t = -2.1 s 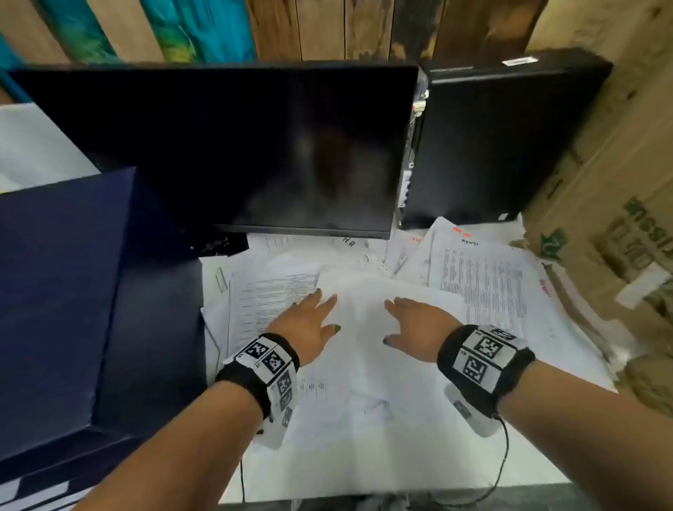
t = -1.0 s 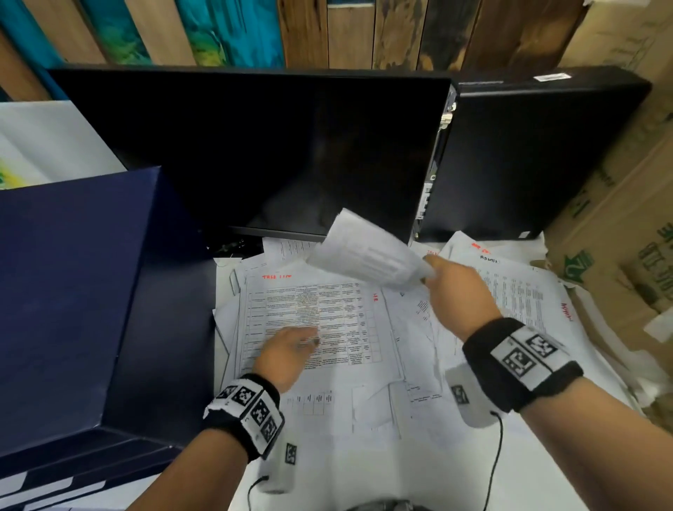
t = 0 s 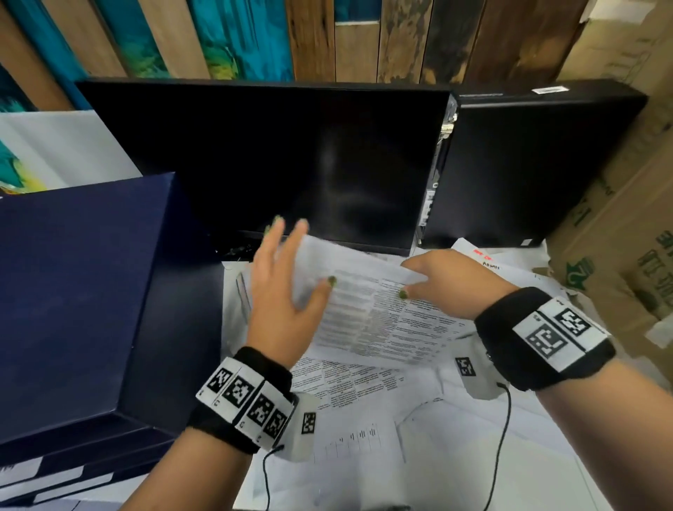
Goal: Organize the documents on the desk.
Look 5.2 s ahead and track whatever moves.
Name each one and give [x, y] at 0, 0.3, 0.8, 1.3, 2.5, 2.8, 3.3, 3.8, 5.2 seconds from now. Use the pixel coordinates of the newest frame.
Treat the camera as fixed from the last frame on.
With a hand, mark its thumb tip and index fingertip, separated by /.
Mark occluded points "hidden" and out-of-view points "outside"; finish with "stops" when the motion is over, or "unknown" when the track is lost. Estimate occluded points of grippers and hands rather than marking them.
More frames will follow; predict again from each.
printed sheet with black ADMIN heading: [373, 309] [379, 330] [357, 352] [428, 404] [422, 401] [407, 409] [396, 387] [372, 380] hidden
second printed sheet with black ADMIN heading: [510, 274] [510, 274] [510, 274] [510, 274] [510, 274] [475, 295] [482, 335] [476, 337] [386, 369]
printed sheet with red ADMIN heading: [561, 312] [561, 312] [561, 312] [561, 312] [561, 312] [561, 312] [561, 312] [561, 312] [513, 330]
printed sheet with red HR heading: [342, 379] [342, 379] [336, 365] [333, 354] [337, 325] [335, 303] [335, 303] hidden hidden
left hand: [331, 275]/[303, 220] [341, 280]/[342, 280] [294, 312]/[298, 318] [313, 380]/[312, 343] [307, 312]/[304, 296] [349, 310]/[356, 324] [341, 317]/[341, 321] [319, 330]/[312, 331] [324, 341]/[308, 325]
right hand: [398, 289]/[393, 280] [396, 299]/[398, 293] [427, 311]/[416, 301] [476, 314]/[443, 306] [456, 331]/[465, 319] [436, 335]/[437, 328] [501, 325]/[522, 315] [501, 332]/[520, 339] [464, 330]/[478, 319]

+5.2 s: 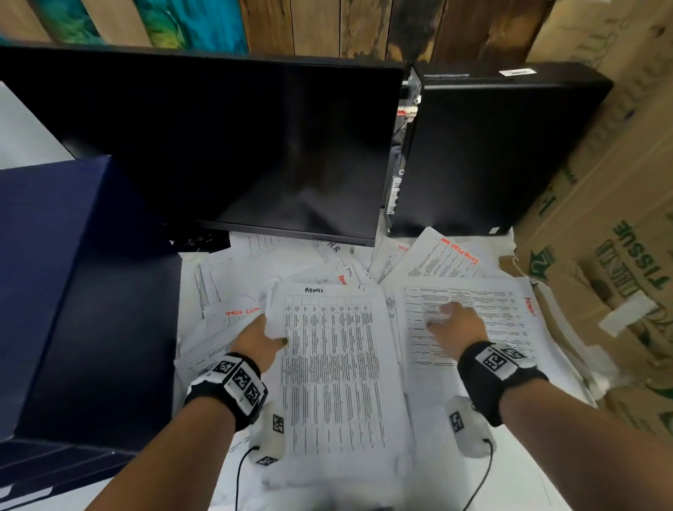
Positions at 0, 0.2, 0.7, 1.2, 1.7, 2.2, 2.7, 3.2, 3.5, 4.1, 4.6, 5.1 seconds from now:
second printed sheet with black ADMIN heading: [332, 374] [319, 377] [314, 374] [314, 370] [310, 372] [287, 338] hidden hidden hidden hidden hidden hidden
printed sheet with red ADMIN heading: [468, 327] [457, 329] [443, 335] [449, 335] [479, 267] [355, 376] [306, 395] [279, 393] [277, 390] [281, 394] [284, 401] [241, 360]
second printed sheet with red ADMIN heading: [331, 274] [331, 274] [331, 274] [331, 274] [331, 274] [331, 274] [331, 274] [331, 274] [312, 287] [299, 276] [340, 212] [342, 388]
left hand: [285, 337]/[269, 320] [275, 341]/[255, 325] [269, 333]/[262, 324] [264, 325]/[260, 325] [261, 327]/[257, 327] [284, 329]/[286, 316] [286, 341]/[285, 325] [267, 354]/[262, 332] [267, 357]/[269, 337] [263, 343]/[265, 330] [257, 336]/[258, 328] [266, 340]/[270, 325]
right hand: [428, 321]/[442, 310] [419, 351]/[430, 312] [456, 331]/[475, 308] [510, 321]/[523, 313] [559, 202]/[534, 190] [396, 285]/[378, 285] [363, 303]/[345, 301] [352, 303]/[364, 310] [343, 298]/[358, 304] [352, 266]/[350, 269] [404, 142]/[375, 134] [356, 287]/[336, 289]

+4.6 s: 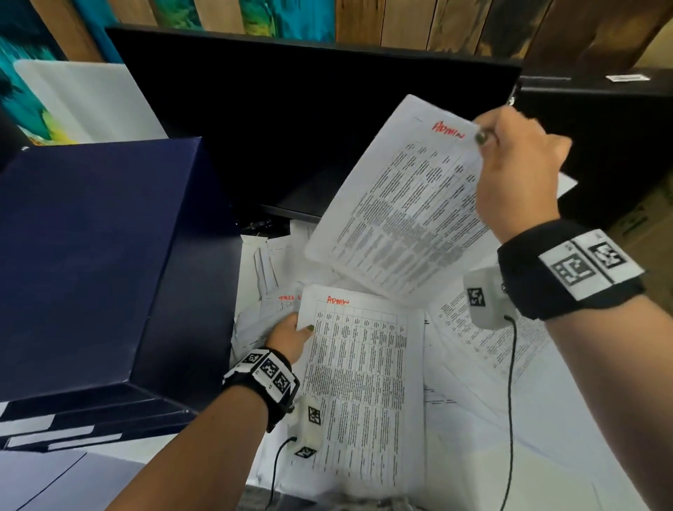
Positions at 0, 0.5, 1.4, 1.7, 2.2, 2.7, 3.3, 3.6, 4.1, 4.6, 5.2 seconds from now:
printed sheet with red ADMIN heading: [360, 390] [322, 340] hidden hidden hidden hidden hidden hidden hidden hidden hidden
second printed sheet with red ADMIN heading: [421, 211] [394, 386] [371, 420] [374, 419] [377, 415] [378, 413] [367, 410] [365, 406] [363, 404] hidden hidden
ADMIN sheet with circled 3: hidden [396, 282] [396, 282] [396, 282] [396, 282] [396, 282] [377, 278] [366, 264] [438, 205] [359, 395] [343, 407]
printed sheet with red HR heading: hidden hidden [334, 309] [337, 306] [357, 301] [347, 297] stops
left hand: [312, 324]/[312, 316] [321, 329]/[325, 315] [296, 327]/[288, 301] [300, 332]/[292, 311] [301, 318]/[314, 318] [345, 341]/[338, 320] [314, 348]/[306, 318] [315, 344]/[307, 314] [311, 341]/[309, 317] [307, 333]/[313, 320] [319, 351]/[318, 334]
right hand: [509, 143]/[476, 133] [420, 288]/[398, 288] [392, 344]/[379, 320] [386, 340]/[386, 321] [401, 335]/[389, 320] [398, 315]/[388, 316] [415, 294]/[408, 298] [423, 258]/[408, 257] [513, 129]/[489, 120] [397, 306]/[367, 295] [388, 328]/[362, 310]

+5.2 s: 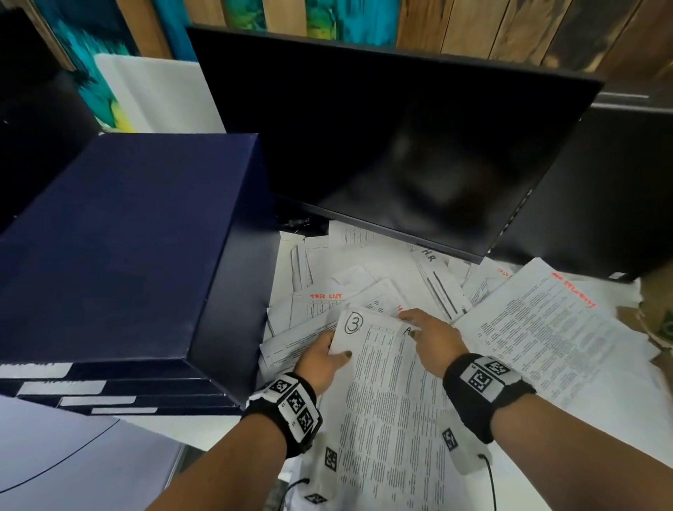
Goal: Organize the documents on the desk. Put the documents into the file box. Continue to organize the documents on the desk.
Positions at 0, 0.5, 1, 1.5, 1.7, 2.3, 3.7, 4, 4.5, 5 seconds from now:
ADMIN sheet with circled 3: [387, 411] [389, 409] [390, 410] [282, 479] outside outside [59, 396] [72, 395] outside hidden
left hand: [349, 354]/[349, 336] [339, 345]/[342, 329] [331, 340]/[337, 325] [223, 385]/[243, 374] [143, 410]/[154, 397] [16, 405]/[25, 418] [60, 409]/[83, 385] [94, 415]/[111, 382] [131, 371]/[146, 353] [112, 438]/[149, 445]
right hand: [421, 339]/[395, 317] [414, 324]/[415, 316] [430, 317]/[424, 311] [368, 346]/[374, 314] [306, 366]/[309, 337] outside/[167, 464] [157, 400]/[164, 369] [144, 434]/[134, 408] [142, 374]/[166, 349] [152, 430]/[164, 425]

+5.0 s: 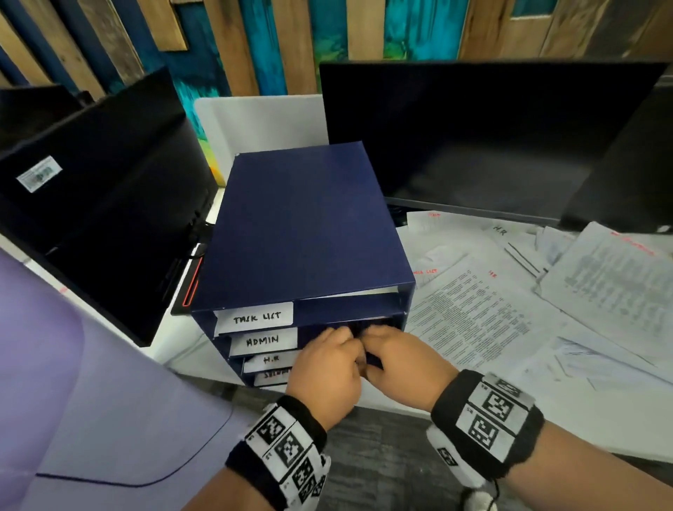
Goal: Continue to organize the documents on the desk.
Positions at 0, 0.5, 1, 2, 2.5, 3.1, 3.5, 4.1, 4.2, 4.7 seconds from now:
printed sheet with red HR heading: [473, 314] [473, 314] [477, 305] [524, 331] [535, 333] [612, 329] [621, 323] [663, 280] [663, 280] outside
printed sheet with red TASK LIST heading: [426, 274] [426, 274] [426, 274] [426, 274] [426, 274] [493, 336] [514, 329] [552, 300] [554, 299] [576, 312]
printed sheet with small red IT heading: hidden hidden hidden hidden hidden hidden [445, 274] [470, 284] [471, 287] [536, 247]
left hand: [351, 358]/[364, 371] [447, 356]/[464, 345] [499, 366]/[494, 319] [461, 302]/[446, 290] [462, 325]/[469, 318] [438, 307]/[391, 284] [424, 287]/[435, 282] [440, 275]/[436, 264] [434, 276]/[437, 267] [479, 206]/[480, 204]
right hand: [360, 362]/[362, 361] [489, 358]/[478, 349] [579, 313]/[577, 286] [558, 297]/[558, 288] [554, 299]/[564, 291] [658, 278]/[657, 280] [602, 285]/[592, 270] [566, 280]/[565, 277] [579, 277]/[571, 278] [659, 273]/outside

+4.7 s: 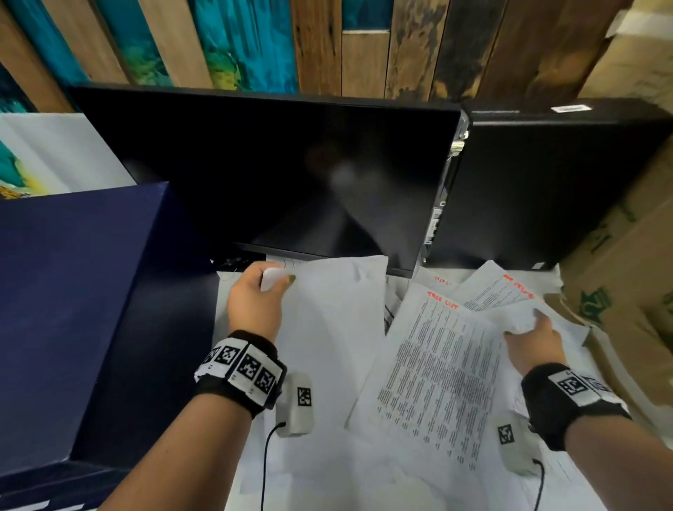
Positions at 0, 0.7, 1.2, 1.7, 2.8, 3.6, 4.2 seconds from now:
printed sheet with red HR heading: [536, 369] [557, 382] stops
printed sheet with small red IT heading: [321, 348] [392, 362] [397, 368] [436, 366] [450, 355] stops
printed sheet with red SECURITY heading: [285, 320] [285, 320] [292, 361] [316, 351] [302, 370] [325, 323] [338, 341]
left hand: [290, 273]/[287, 273] [360, 388]/[369, 383] [310, 384]/[285, 351] [297, 350]/[266, 349] [289, 411]/[278, 369] [301, 334]/[308, 318] [280, 322]/[277, 307]
right hand: [511, 333]/[532, 314] [425, 351]/[421, 342] [462, 370]/[462, 367] [420, 378]/[426, 338] [361, 368]/[375, 341] [330, 382]/[308, 356] [390, 355]/[382, 344]

